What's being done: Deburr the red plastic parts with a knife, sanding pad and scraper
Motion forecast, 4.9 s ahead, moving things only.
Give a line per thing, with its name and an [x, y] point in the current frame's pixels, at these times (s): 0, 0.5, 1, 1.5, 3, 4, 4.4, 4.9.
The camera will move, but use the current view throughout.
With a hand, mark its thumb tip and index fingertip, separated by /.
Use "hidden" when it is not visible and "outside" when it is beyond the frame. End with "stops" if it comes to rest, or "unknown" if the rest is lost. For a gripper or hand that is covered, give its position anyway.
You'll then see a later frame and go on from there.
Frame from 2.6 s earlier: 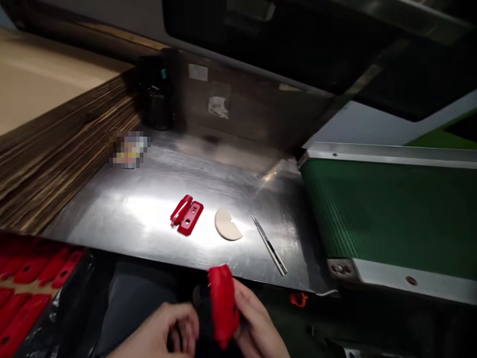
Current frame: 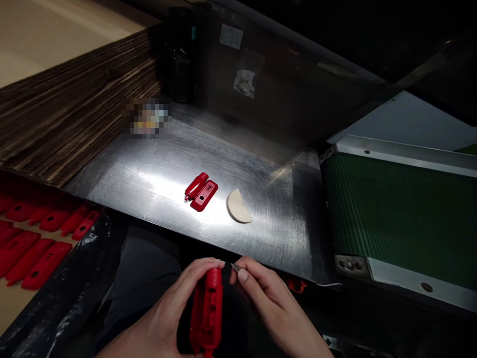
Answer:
red plastic housing: [208, 311] [209, 318] [208, 324] [209, 323] [204, 330] [188, 285] [180, 261] [176, 251]
white-handled knife: [236, 268] [228, 289] [225, 293] [225, 291] hidden [288, 232] stops
beige half-round sanding pad: [238, 207] [238, 207] [238, 207] [238, 207] [238, 207] [237, 204] [244, 226] [210, 264]
left hand: outside/[212, 266] outside/[217, 273] outside/[216, 275] outside/[215, 274] outside/[219, 280] [175, 334]/[188, 242] [178, 300]/[174, 229] [193, 274]/[168, 226]
right hand: [236, 267]/[234, 290] [228, 286]/[234, 313] [227, 291]/[233, 317] [227, 291]/[235, 317] [221, 301]/[228, 327] [244, 211]/[246, 203] [235, 230]/[240, 235] [205, 270]/[203, 272]

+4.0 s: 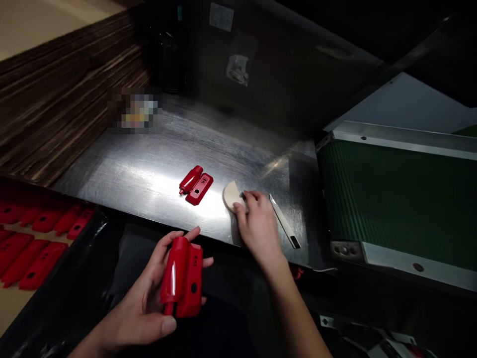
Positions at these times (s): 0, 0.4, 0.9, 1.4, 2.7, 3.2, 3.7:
red plastic housing: [183, 278] [174, 255] [170, 245] [168, 244] [160, 238] [161, 246] [193, 280]
beige half-round sanding pad: [233, 197] [240, 218] [207, 257] [206, 252] [199, 245] [236, 196] [239, 199]
left hand: [170, 326]/[182, 236] [173, 294]/[168, 223] [188, 267]/[162, 221] [185, 268]/[159, 220] [174, 261]/[153, 215] [142, 267]/[169, 217] [181, 301]/[205, 264]
right hand: [240, 203]/[242, 195] [231, 223]/[236, 227] [201, 263]/[200, 265] [199, 262]/[199, 263] [189, 259]/[188, 256] [238, 198]/[248, 194] [268, 271]/[264, 275]

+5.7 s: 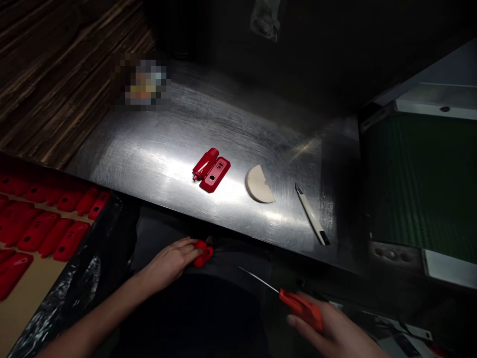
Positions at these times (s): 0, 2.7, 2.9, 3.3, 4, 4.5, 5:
red plastic housing: [201, 254] [35, 288] hidden hidden hidden hidden hidden
red plastic housing: [211, 170] [211, 170] [211, 170] [210, 172] [205, 246] stops
white-handled knife: [312, 214] [312, 214] [312, 214] [312, 214] [304, 201] [315, 201] [313, 226]
right hand: [291, 317]/[286, 300] [247, 242]/[244, 243] [247, 240]/[244, 246] [255, 255]/[247, 250] [306, 209]/[308, 212] [316, 208]/[318, 211] [296, 225]/[291, 224]

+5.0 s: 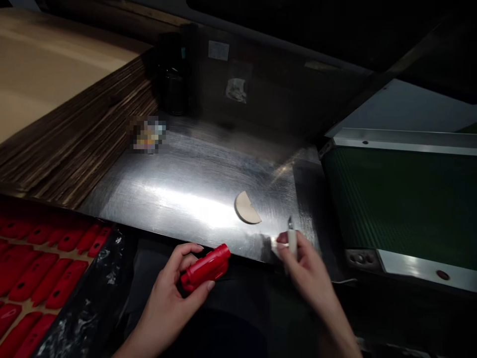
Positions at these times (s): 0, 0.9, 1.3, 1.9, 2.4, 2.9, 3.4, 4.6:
red plastic housing: [205, 270] [230, 319] [211, 307] [212, 318] [213, 323] [212, 323] [209, 323] [208, 331]
white-handled knife: [292, 241] [247, 275] [250, 263] [237, 277] [231, 292] [228, 289] [223, 289] [222, 299]
left hand: [212, 276]/[201, 251] outside/[233, 274] outside/[212, 260] outside/[217, 269] outside/[220, 272] outside/[218, 272] outside/[212, 273] outside/[217, 279]
right hand: [277, 240]/[275, 241] [242, 284]/[226, 278] [249, 264]/[233, 264] [239, 279]/[238, 299] [233, 292]/[235, 310] [231, 288]/[228, 305] [226, 289]/[220, 298] [223, 299]/[221, 313]

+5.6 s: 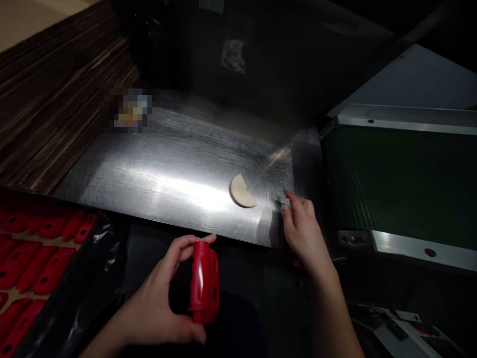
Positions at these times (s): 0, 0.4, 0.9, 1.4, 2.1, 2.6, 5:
red plastic housing: [204, 282] [189, 256] [177, 233] [172, 236] [168, 237] [164, 237] [184, 256]
white-handled knife: [285, 201] [292, 213] stops
beige half-round sanding pad: [241, 192] [236, 188] [212, 245] [210, 240] [207, 240] [201, 250] [232, 199]
left hand: [204, 351]/[200, 241] [182, 290]/[184, 217] [192, 253]/[165, 208] [193, 257]/[161, 213] [187, 257]/[156, 214] [185, 255]/[155, 213] [189, 258]/[189, 255]
right hand: [284, 206]/[284, 193] [236, 196]/[244, 187] [215, 250]/[213, 250] [207, 253]/[207, 253] [202, 253]/[202, 253] [200, 254]/[199, 254] unknown

